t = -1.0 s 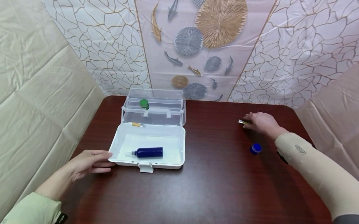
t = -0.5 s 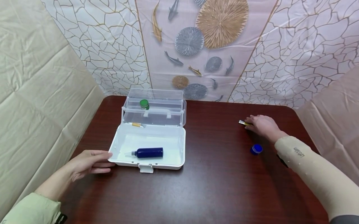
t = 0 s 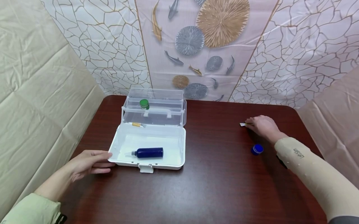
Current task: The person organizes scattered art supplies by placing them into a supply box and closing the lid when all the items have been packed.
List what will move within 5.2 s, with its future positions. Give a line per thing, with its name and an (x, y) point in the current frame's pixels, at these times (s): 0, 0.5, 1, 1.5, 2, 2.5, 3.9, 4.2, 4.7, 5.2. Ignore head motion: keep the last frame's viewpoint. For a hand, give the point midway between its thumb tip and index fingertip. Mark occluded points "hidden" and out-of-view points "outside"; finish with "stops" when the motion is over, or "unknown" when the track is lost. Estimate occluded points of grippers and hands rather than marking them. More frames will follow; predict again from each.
yellow paint tube: (245, 124) (244, 124) (245, 124) (244, 123) (236, 117) (225, 114) (170, 123) (159, 125) (153, 126) (153, 126)
right hand: (248, 124) (248, 125) (249, 125) (248, 124) (241, 118) (230, 114) (175, 123) (165, 127) stops

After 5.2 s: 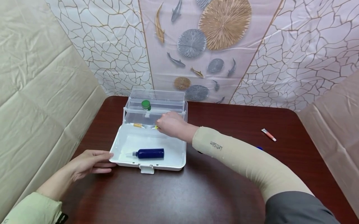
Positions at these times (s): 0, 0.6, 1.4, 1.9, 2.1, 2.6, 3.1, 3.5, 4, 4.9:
right hand: (163, 128) (162, 130) (176, 123) (206, 114) (215, 113) (234, 116) (253, 121) (265, 127) (273, 131) (271, 135)

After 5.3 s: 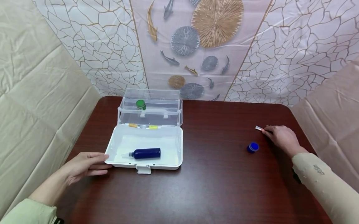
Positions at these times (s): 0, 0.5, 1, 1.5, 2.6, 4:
red-orange paint tube: (260, 129) (259, 128) (243, 119) (214, 116) (167, 127) (164, 128)
right hand: (266, 131) (265, 131) (249, 120) (220, 116) (174, 127) (173, 129)

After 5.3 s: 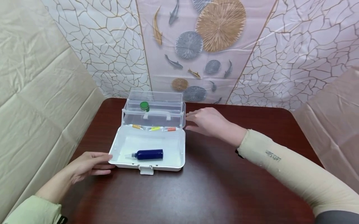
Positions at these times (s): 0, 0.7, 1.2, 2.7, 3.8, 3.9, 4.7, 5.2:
small blue paint jar: (255, 151) (255, 151) (255, 151) (255, 150) (236, 133) (230, 129) (187, 112) (171, 106)
right hand: (190, 124) (227, 123) (245, 133) (257, 149) (237, 131) (232, 128) (190, 113) (175, 110)

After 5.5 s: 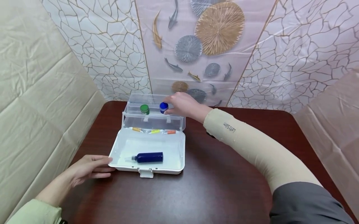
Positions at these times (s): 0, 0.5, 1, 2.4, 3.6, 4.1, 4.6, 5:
small blue paint jar: (164, 108) (157, 107) (157, 109) (142, 110) stops
left hand: (118, 160) (118, 160) (118, 160) (112, 149) (114, 117) (120, 114) (126, 113) (128, 113)
right hand: (168, 111) (162, 110) (160, 109) (175, 104) (200, 110) (198, 115) (192, 117) (190, 117)

